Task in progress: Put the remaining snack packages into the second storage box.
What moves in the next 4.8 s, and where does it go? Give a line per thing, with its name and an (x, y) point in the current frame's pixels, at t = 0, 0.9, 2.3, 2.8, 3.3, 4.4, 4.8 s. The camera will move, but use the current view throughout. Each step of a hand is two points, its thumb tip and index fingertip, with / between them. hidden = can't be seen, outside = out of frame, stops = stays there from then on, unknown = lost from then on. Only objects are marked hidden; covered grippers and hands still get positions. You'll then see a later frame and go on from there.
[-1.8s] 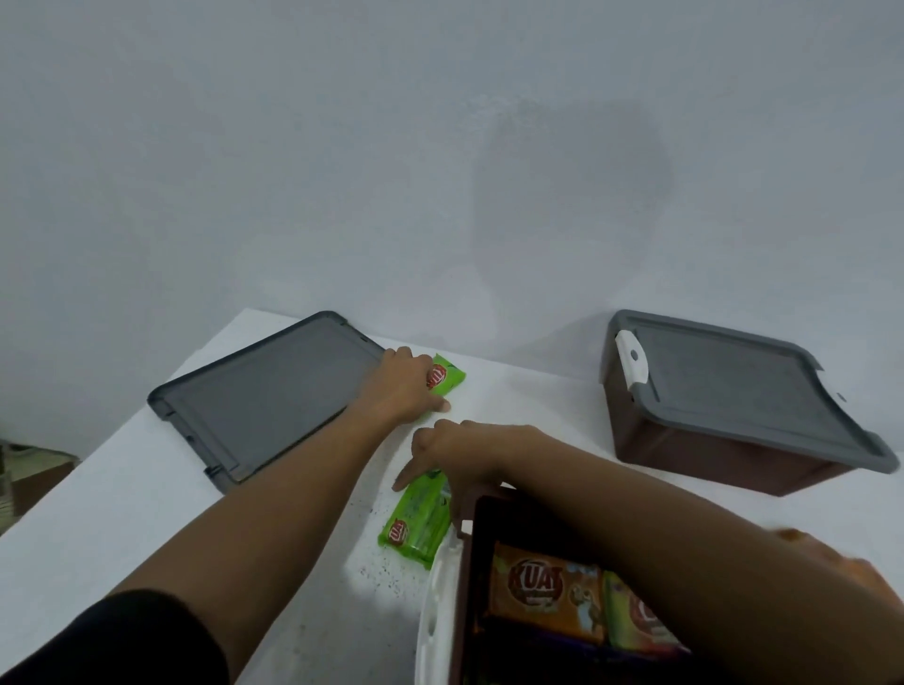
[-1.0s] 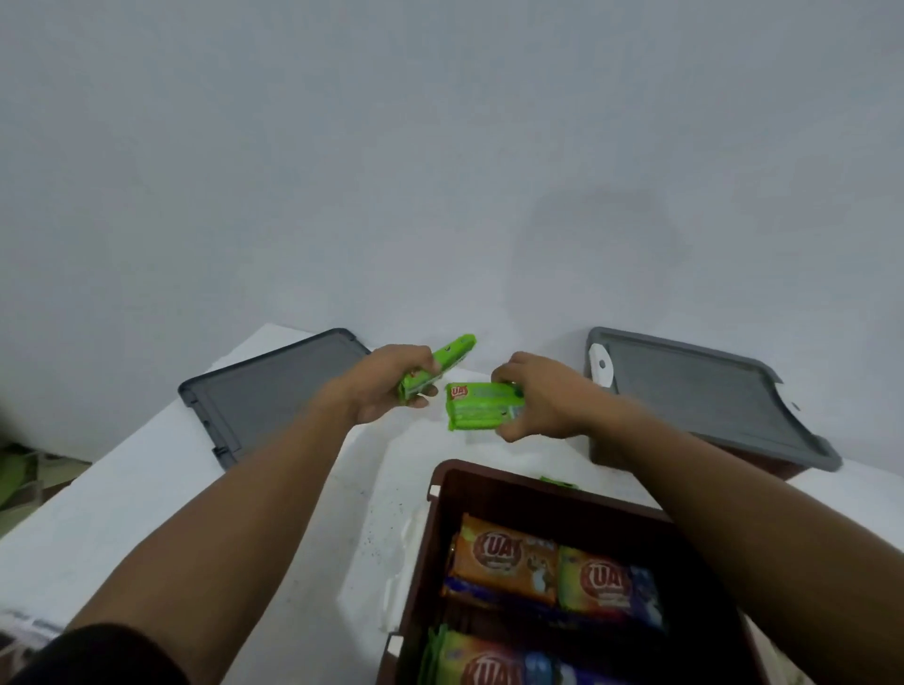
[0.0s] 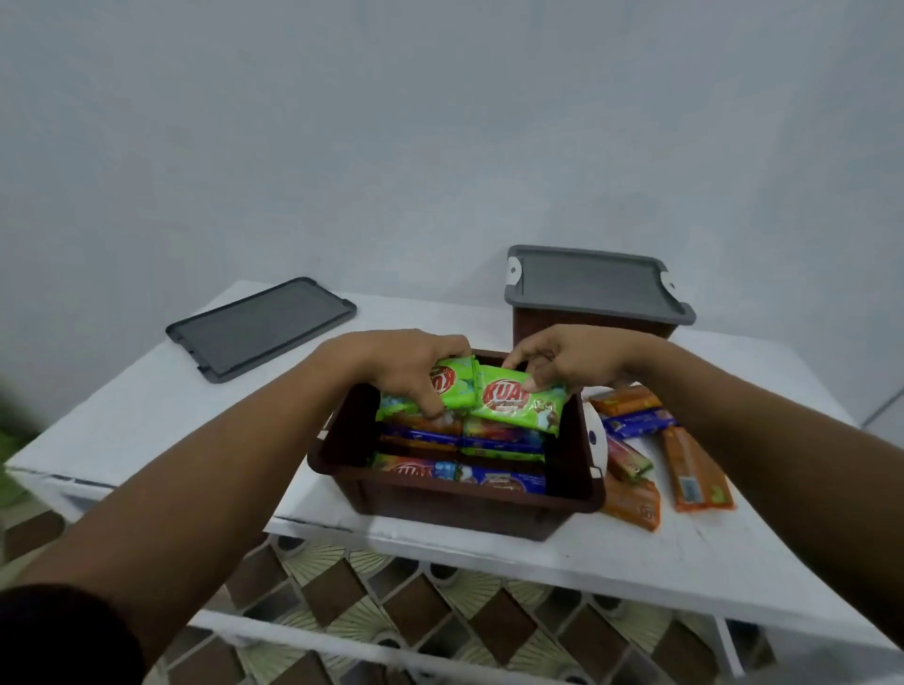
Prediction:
green snack package: (431, 388) (415, 457) (406, 468) stops
green snack package: (517, 398) (509, 467) (498, 481) stops
green snack package: hidden hidden hidden hidden (482, 362) (493, 326) (484, 305)
orange snack package: hidden hidden hidden hidden hidden (562, 346) (550, 316)
left hand: (441, 426)/(467, 369) (418, 481)/(456, 452) (442, 329)/(452, 328) (430, 356)/(443, 360) (466, 376)/(486, 374) (479, 346)/(499, 326) (483, 327)/(489, 315)
right hand: (528, 384)/(507, 379) (514, 448)/(497, 444) (476, 337)/(477, 335) (526, 354)/(515, 358) (571, 402)/(559, 386) (562, 358)/(565, 334) (555, 314)/(557, 320)

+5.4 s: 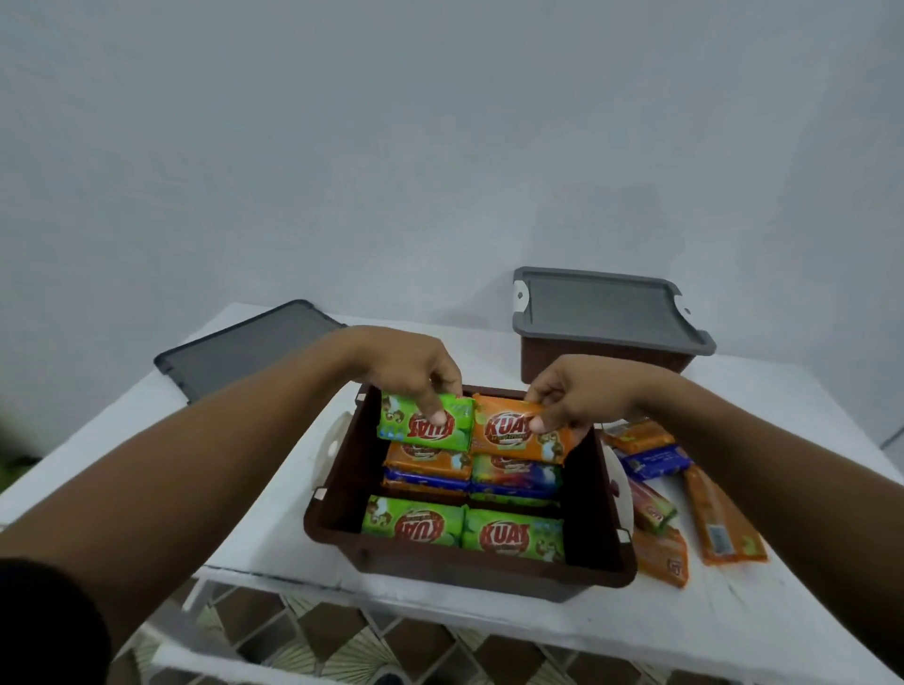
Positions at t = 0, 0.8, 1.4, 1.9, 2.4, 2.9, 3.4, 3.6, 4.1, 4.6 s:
green snack package: (425, 421) (421, 454) (427, 450) (437, 445) stops
orange snack package: (518, 429) (513, 455) (504, 453) (517, 455) stops
multicolored snack package: (647, 503) (647, 503) (647, 503) (647, 503) (647, 503) (656, 510) (708, 450) (699, 428) (566, 415) (419, 485)
orange snack package: (722, 516) (722, 516) (722, 516) (722, 516) (722, 516) (719, 517) (739, 478) (749, 445) (661, 434) (527, 501)
left hand: (445, 422)/(452, 414) (442, 446)/(428, 430) (443, 446)/(432, 439) (585, 379)/(582, 378) (659, 475)/(670, 473) (635, 530)/(655, 496) (726, 449)/(720, 450) (713, 421)/(716, 414) (604, 384)/(598, 393) (463, 473)/(462, 471)
right hand: (534, 426)/(526, 420) (508, 452)/(495, 422) (497, 473)/(484, 439) (597, 387)/(591, 380) (719, 471)/(723, 472) (697, 527)/(733, 468) (729, 467)/(723, 454) (741, 442)/(713, 425) (655, 374)/(603, 407) (484, 523)/(486, 484)

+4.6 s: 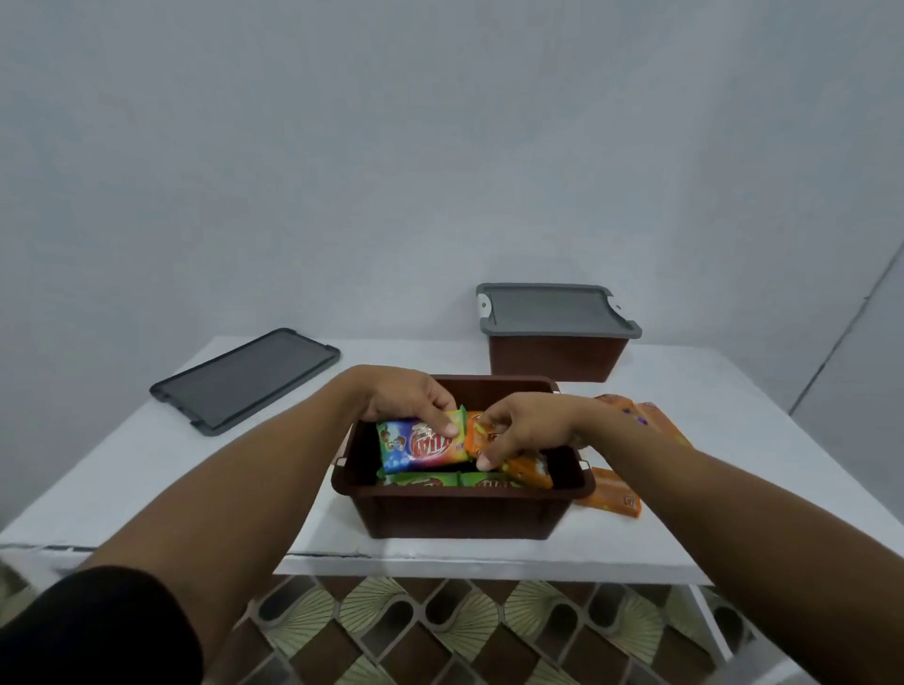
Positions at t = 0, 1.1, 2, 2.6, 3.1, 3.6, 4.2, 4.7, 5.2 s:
multicolored snack package: (422, 441) (418, 475) stops
orange snack package: (507, 449) (495, 475) (504, 481) stops
orange snack package: (599, 407) (599, 407) (599, 407) (599, 407) (599, 407) (604, 406) (621, 365) (555, 320) (467, 341)
blue snack package: (615, 426) (615, 426) (615, 426) (615, 426) (615, 426) (610, 430) (628, 390) (615, 359) (540, 377)
left hand: (455, 434)/(453, 436) (431, 492)/(457, 466) (441, 470)/(450, 463) (590, 370)/(586, 365) (616, 397)/(611, 393) (607, 422)/(600, 403) (613, 371)/(609, 376) (596, 327)/(563, 319) (484, 367)/(477, 325)
right hand: (476, 464)/(474, 443) (484, 485)/(465, 465) (471, 472)/(461, 448) (608, 369)/(602, 363) (638, 432)/(624, 408) (620, 435)/(618, 415) (642, 384)/(635, 381) (600, 355)/(616, 348) (528, 404)/(535, 353)

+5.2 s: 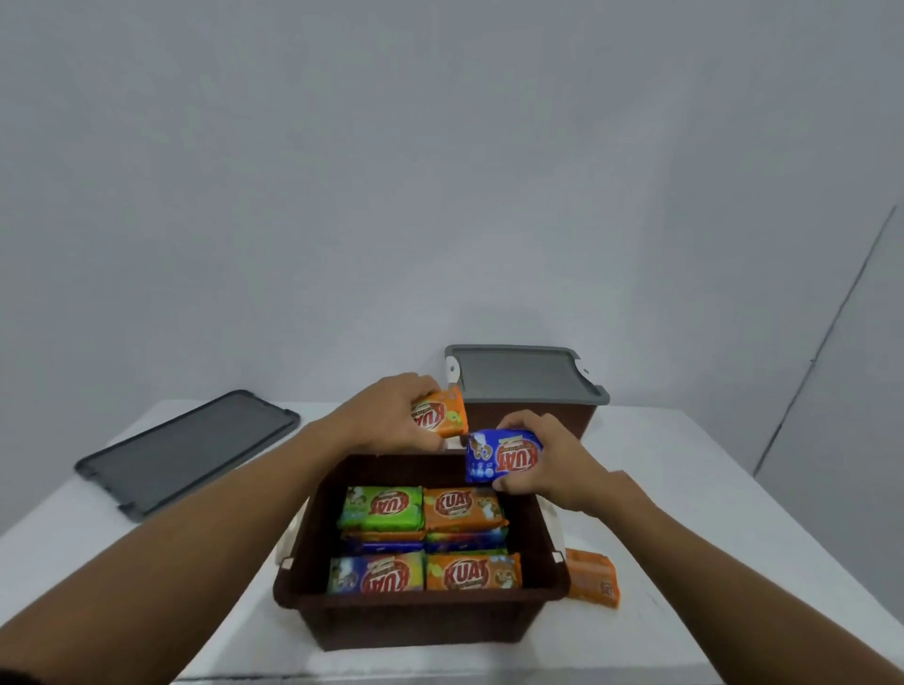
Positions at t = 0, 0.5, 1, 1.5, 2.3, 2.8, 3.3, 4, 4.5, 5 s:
orange snack package: (429, 415) (392, 475) (387, 495) (389, 500) (392, 499) (396, 501) (384, 499) stops
blue snack package: (506, 456) (465, 484) (454, 495) (454, 498) (454, 497) (455, 498) (458, 499) stops
left hand: (448, 445)/(441, 397) (405, 498)/(419, 436) (406, 514)/(411, 457) (407, 518)/(410, 461) (386, 533)/(395, 481) (383, 541)/(399, 482) (390, 500)/(375, 485) (540, 468)/(535, 475) (575, 538)/(579, 527) (577, 583)/(573, 547)
right hand: (494, 485)/(501, 429) (449, 509)/(454, 456) (441, 507)/(442, 470) (443, 514)/(444, 478) (456, 526)/(449, 473) (464, 529)/(461, 479) (457, 515)/(461, 485) (567, 462)/(560, 467) (639, 489)/(626, 488) (603, 511)/(622, 493)

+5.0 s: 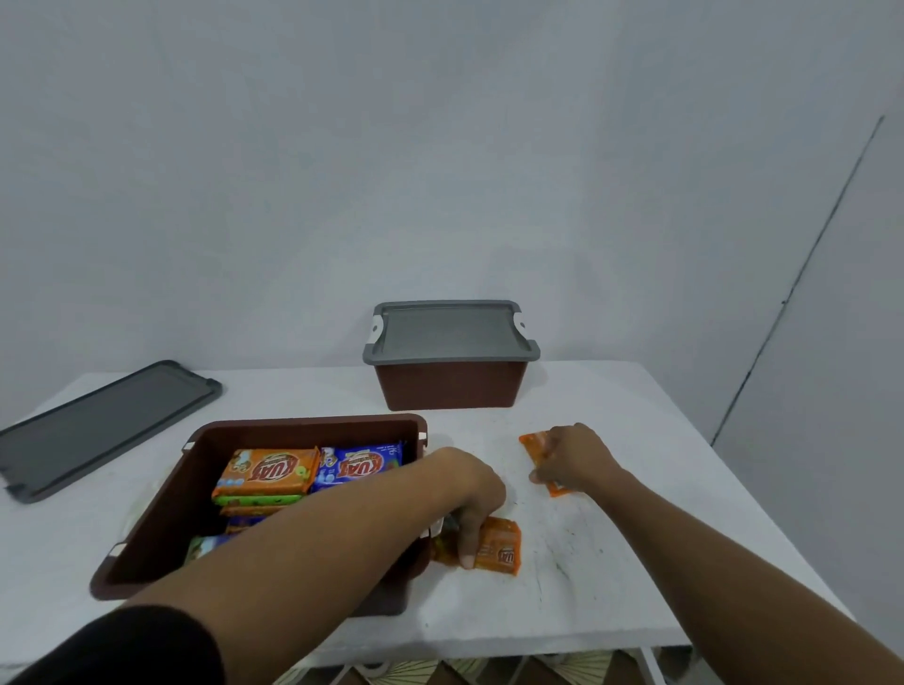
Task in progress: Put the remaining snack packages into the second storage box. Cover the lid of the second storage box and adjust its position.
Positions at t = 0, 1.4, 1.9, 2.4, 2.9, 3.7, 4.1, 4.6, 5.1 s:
orange snack package: (477, 544) (310, 429) (222, 511) (224, 548) (242, 549) (253, 543) (244, 545) (247, 544) (252, 541)
orange snack package: (549, 462) (431, 431) (355, 508) (350, 536) (363, 537) stops
left hand: (475, 552)/(483, 514) (349, 423)/(337, 435) (249, 536)/(273, 520) (264, 545)/(286, 527) (267, 563)/(275, 554) (283, 554)/(295, 527) (264, 571)/(282, 552) (277, 532)/(290, 531) (220, 383)/(213, 391)
right hand: (524, 475)/(549, 455) (398, 469)/(399, 414) (319, 553)/(313, 490) (299, 557)/(315, 524) (312, 557)/(336, 543) (281, 545)/(326, 527) (293, 561)/(331, 548) (294, 544)/(315, 539) (237, 393)/(244, 395)

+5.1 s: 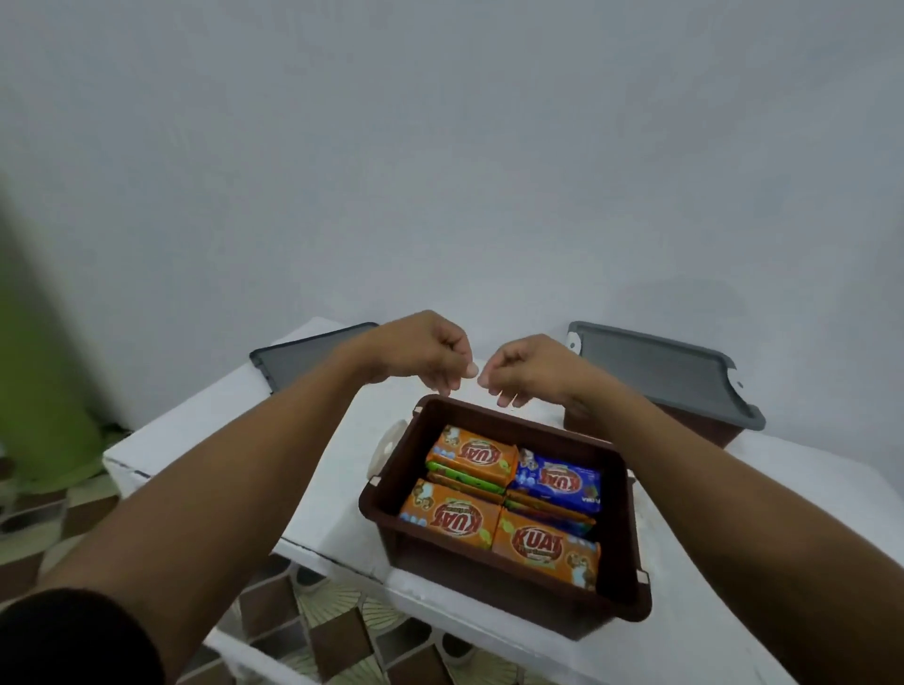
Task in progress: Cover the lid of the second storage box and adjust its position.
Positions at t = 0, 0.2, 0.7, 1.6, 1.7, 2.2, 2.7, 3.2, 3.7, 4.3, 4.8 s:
gray plastic box lid: (319, 360) (319, 360) (319, 360) (325, 362) (327, 367) (345, 339) (425, 311) (534, 358) (550, 342) (519, 470) (510, 484)
left hand: (476, 369)/(464, 372) (429, 352)/(422, 357) (303, 325)/(293, 331) (262, 383)/(259, 388) (256, 380)/(255, 387) (268, 333)/(267, 332) (345, 292)/(346, 297) (438, 338)/(439, 345) (426, 332)/(433, 333) (411, 409)/(412, 395) (414, 416)/(422, 411)
right hand: (484, 381)/(485, 383) (440, 348)/(439, 353) (366, 314)/(369, 319) (370, 337)/(396, 340) (379, 339)/(400, 352) (425, 358)/(418, 351) (509, 329)/(512, 325) (637, 377)/(635, 378) (679, 383)/(680, 373) (665, 492)/(660, 478) (639, 507)/(641, 491)

